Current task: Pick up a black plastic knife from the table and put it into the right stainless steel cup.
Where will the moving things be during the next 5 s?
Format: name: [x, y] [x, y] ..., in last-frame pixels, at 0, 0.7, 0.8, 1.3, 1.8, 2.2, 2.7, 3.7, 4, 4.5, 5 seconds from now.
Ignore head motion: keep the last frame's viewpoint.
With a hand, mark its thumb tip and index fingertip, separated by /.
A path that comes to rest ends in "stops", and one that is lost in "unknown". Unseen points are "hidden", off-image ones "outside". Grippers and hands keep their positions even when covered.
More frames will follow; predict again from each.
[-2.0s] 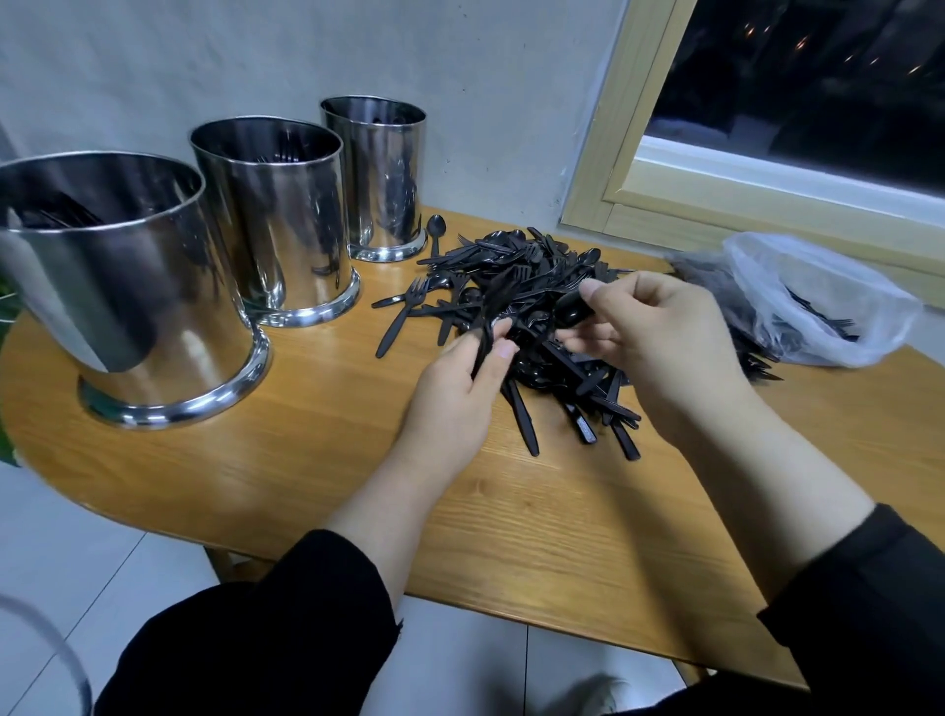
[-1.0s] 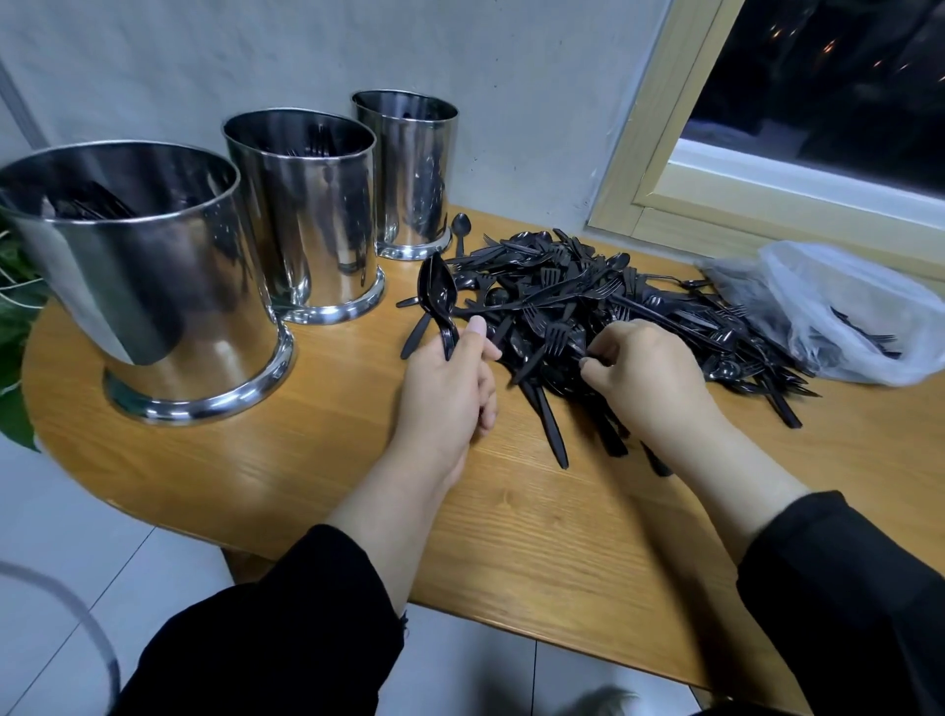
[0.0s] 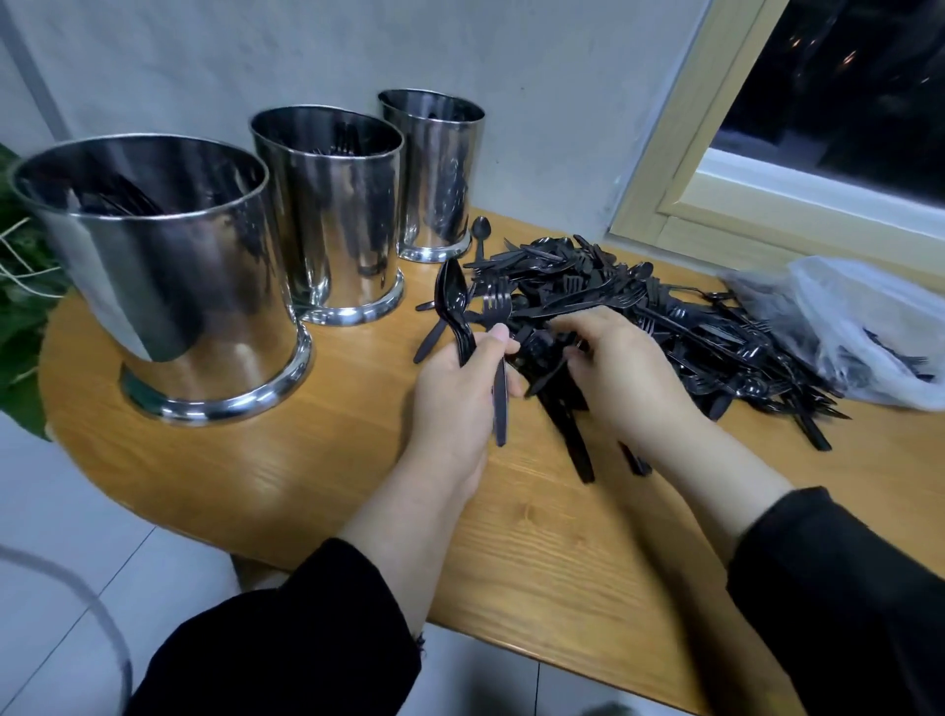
bunch of black plastic spoons: [458, 314] [456, 313] [464, 317] [475, 313] [389, 280] [387, 278] [384, 275] [556, 313] [539, 278] [520, 293] [523, 292]
bunch of black plastic forks: [499, 340] [507, 320] [513, 318] [513, 316] [428, 279] [424, 277] [419, 268] [592, 337] [584, 293] [562, 301] [565, 296]
left hand: [496, 332]/[514, 352] [501, 328]/[521, 342] [506, 331]/[527, 345] [513, 331]/[536, 360] [421, 301]/[443, 309] [420, 301]/[441, 305] [417, 291]/[428, 333] [574, 335]/[576, 372] [568, 310]/[576, 326] [548, 319]/[538, 360] [556, 316]/[558, 341]
right hand: [579, 351]/[552, 325] [562, 297]/[571, 327] [559, 306]/[568, 340] [535, 290]/[554, 343] [453, 304]/[464, 283] [439, 310]/[458, 288] [477, 300]/[471, 287] [630, 312]/[636, 297] [644, 344]/[648, 340] [617, 387]/[617, 351] [652, 355]/[648, 342]

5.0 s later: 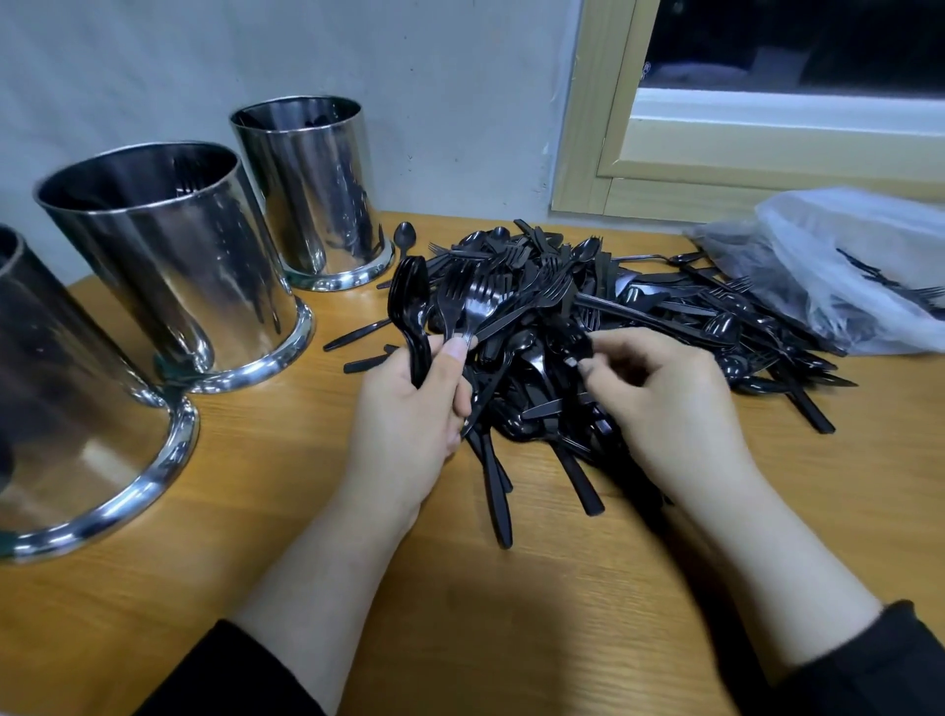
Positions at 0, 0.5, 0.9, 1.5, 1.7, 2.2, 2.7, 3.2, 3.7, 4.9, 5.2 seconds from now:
bunch of black plastic spoons: [412, 319] [492, 328] [472, 324] [446, 317] [433, 311] [494, 333] [378, 315] [375, 322] [382, 320] [374, 338] [390, 351]
bunch of black plastic forks: [465, 313] [540, 326] [529, 323] [502, 310] [491, 309] [537, 345] [426, 320] [423, 316] [433, 321] [440, 384] [444, 382]
black plastic fork: hidden hidden hidden [603, 328] [615, 308] [558, 348] hidden hidden hidden hidden hidden
left hand: [455, 341]/[471, 366] [525, 350]/[543, 368] [519, 356]/[529, 374] [495, 344]/[507, 357] [490, 341]/[500, 350] [526, 360]/[538, 370] [440, 344]/[438, 361] [443, 346]/[444, 349] [445, 348]/[447, 365] [429, 359]/[443, 383] [443, 375]/[446, 402]
right hand: [586, 362]/[577, 348] [592, 335]/[599, 338] [616, 339]/[606, 325] [617, 327]/[615, 328] [661, 291]/[666, 325] [591, 326]/[588, 363] [510, 424]/[505, 378] [516, 426]/[498, 406] [587, 321]/[590, 324] [432, 303]/[429, 269] [391, 315]/[400, 255]

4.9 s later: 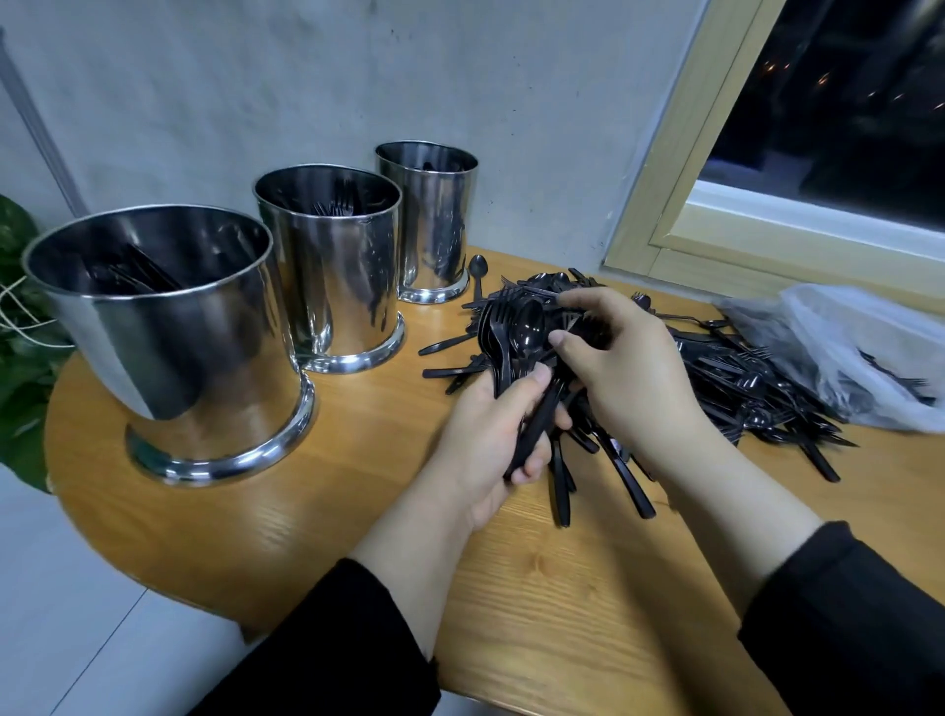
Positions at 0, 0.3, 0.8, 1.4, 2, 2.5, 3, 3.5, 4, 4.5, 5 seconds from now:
bunch of black plastic spoons: [498, 347] [509, 358] [504, 359] [501, 361] [497, 357] [491, 355] [453, 349] [451, 350] [443, 349] [434, 347] [410, 348]
bunch of black plastic forks: [546, 391] [556, 389] [553, 390] [547, 384] [547, 387] [549, 385] [509, 372] [508, 374] [504, 370] [492, 364] [476, 343]
black plastic spoon: hidden hidden hidden hidden hidden hidden hidden hidden [596, 451] [492, 377] [443, 371]
left hand: [544, 370]/[545, 391] [552, 384]/[547, 407] [548, 385]/[549, 396] [542, 376]/[544, 398] [529, 369]/[541, 390] [529, 375]/[541, 389] [491, 372]/[498, 369] [489, 372]/[494, 371] [485, 370]/[478, 371] [474, 356]/[478, 379] [457, 351]/[464, 365]
right hand: [557, 326]/[558, 300] [531, 330]/[538, 286] [648, 231]/[644, 235] [564, 332]/[566, 318] [565, 338]/[555, 336] [566, 334]/[563, 331] [568, 365]/[585, 390] [554, 465]/[573, 465] [583, 449]/[622, 480] [505, 379]/[502, 389] [499, 432]/[534, 461]

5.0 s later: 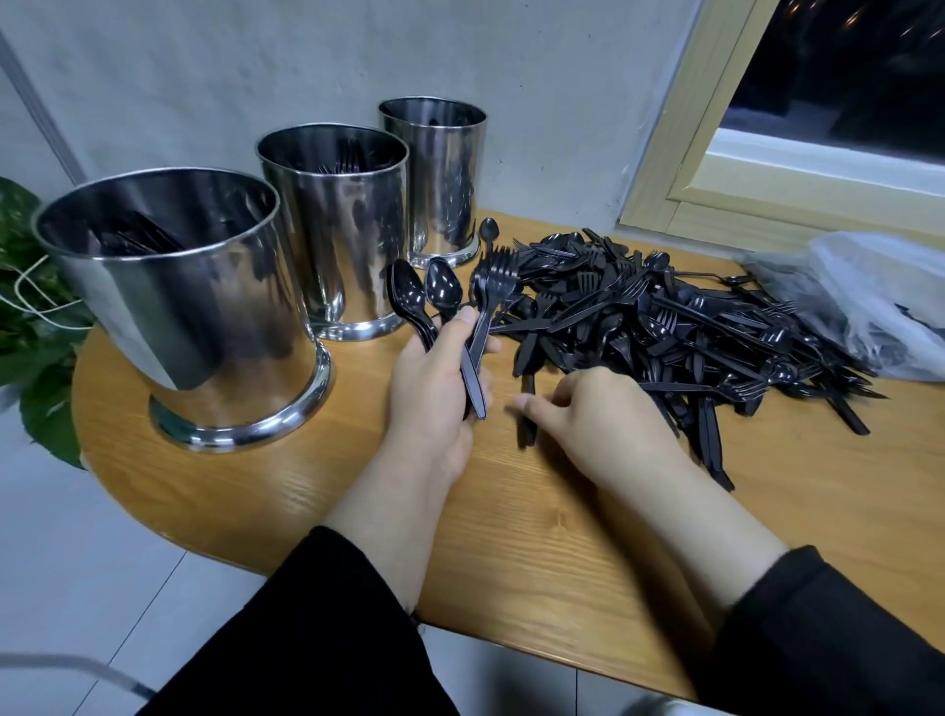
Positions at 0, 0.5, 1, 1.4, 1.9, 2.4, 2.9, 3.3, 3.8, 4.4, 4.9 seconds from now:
bunch of black plastic spoons: [424, 310] [427, 309] [444, 305] [457, 305] [462, 306] [460, 306] [491, 314] [480, 310] [476, 308] [475, 306] [520, 320]
bunch of black plastic forks: [490, 303] [486, 303] [502, 310] [506, 307] [509, 313] [508, 313] [535, 329] [529, 324] [526, 321] [516, 312] [567, 344]
black plastic spoon: [527, 399] [549, 404] [499, 340] [484, 341] hidden hidden hidden hidden hidden hidden hidden
left hand: [471, 311]/[479, 326] [473, 311]/[478, 327] [477, 305]/[495, 338] [490, 311]/[497, 339] [489, 310]/[499, 347] [495, 316]/[503, 343] [538, 336]/[536, 361] [513, 327]/[520, 349] [512, 325]/[517, 346] [512, 321]/[522, 333] [567, 360]/[556, 369]
right hand: [516, 392]/[553, 421] [545, 422]/[562, 438] [504, 362]/[515, 399] [578, 347]/[585, 362] [613, 340]/[593, 324] [645, 310]/[609, 305] [549, 307]/[553, 279] [584, 379]/[579, 344] [620, 371]/[617, 371] [643, 332]/[631, 318] [610, 288]/[613, 314]

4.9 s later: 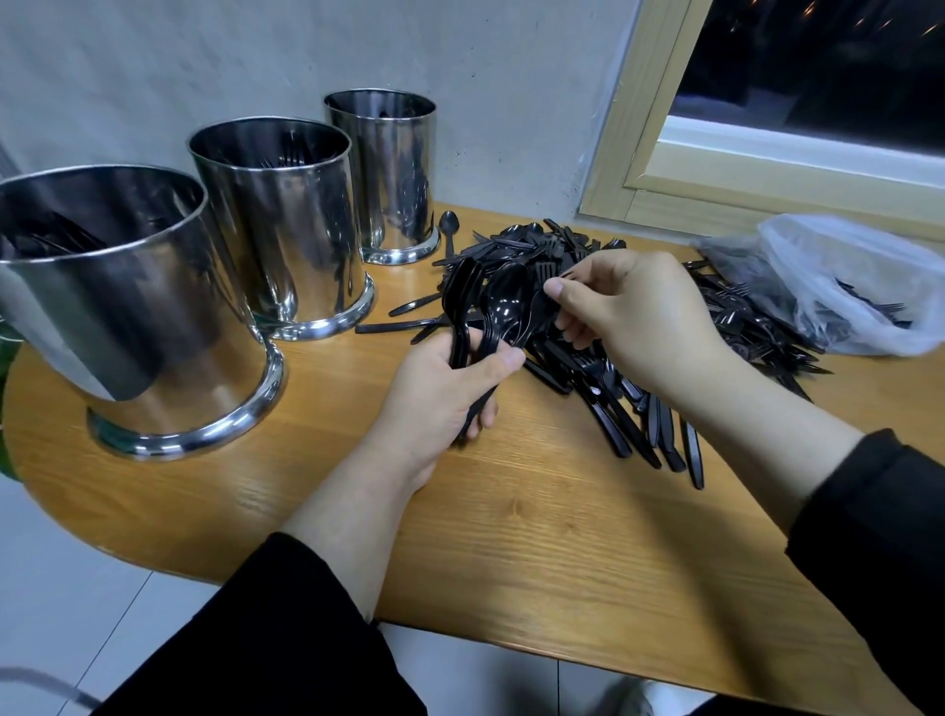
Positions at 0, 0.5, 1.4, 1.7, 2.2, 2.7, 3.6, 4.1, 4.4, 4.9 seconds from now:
bunch of black plastic spoons: [470, 312] [463, 312] [488, 319] [476, 319] [515, 324] [556, 343] [555, 343] [543, 337] [545, 336] [534, 332]
bunch of black plastic forks: [517, 334] [512, 328] [534, 343] [523, 334] [568, 339] [606, 354] [603, 364] [599, 364] [602, 362] [595, 368]
left hand: [517, 350]/[508, 359] [500, 343]/[499, 360] [525, 353]/[520, 358] [518, 359]/[511, 363] [560, 367]/[549, 370] [601, 384]/[587, 384] [601, 384]/[595, 379] [593, 379]/[598, 378] [586, 369]/[591, 374] [571, 366]/[583, 376]
right hand: [556, 275]/[560, 302] [580, 373]/[593, 355] [564, 307]/[567, 322] [618, 280]/[616, 325] [661, 397]/[687, 384] [675, 373]/[696, 372] [644, 310]/[660, 336] [598, 315]/[603, 344] [605, 312]/[613, 340] [601, 309]/[602, 320]

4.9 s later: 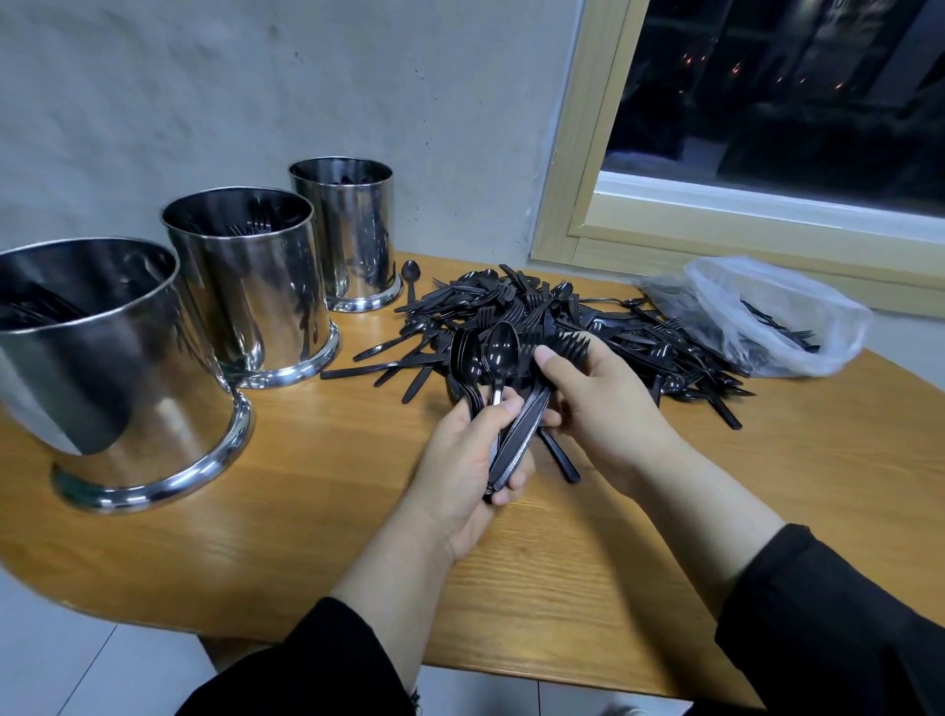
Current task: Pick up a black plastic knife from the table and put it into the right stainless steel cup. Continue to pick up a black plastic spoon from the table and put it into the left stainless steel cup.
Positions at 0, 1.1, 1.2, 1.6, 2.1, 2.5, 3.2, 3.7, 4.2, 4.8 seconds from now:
bunch of black plastic spoons: [481, 372] [358, 183] [327, 131] outside [189, 70] [345, 128] [352, 133] hidden hidden hidden
bunch of black plastic forks: [536, 402] [541, 229] [518, 180] [281, 89] hidden hidden hidden hidden hidden hidden
left hand: [515, 401]/[527, 409] [400, 206]/[388, 243] [370, 152]/[360, 207] [104, 6]/[94, 56] [234, 131]/[244, 163] [377, 203]/[365, 211] [288, 85]/[308, 67] [468, 330]/[431, 296] [545, 402]/[509, 353] [503, 358]/[492, 359]
right hand: [538, 349]/[540, 359] [562, 161]/[550, 205] [537, 115]/[529, 159] [282, 19]/[289, 50] [237, 25]/[223, 48] [314, 89]/[330, 99] [326, 89]/[360, 76] [588, 349]/[589, 345] [607, 451]/[613, 410] [609, 442]/[613, 406]

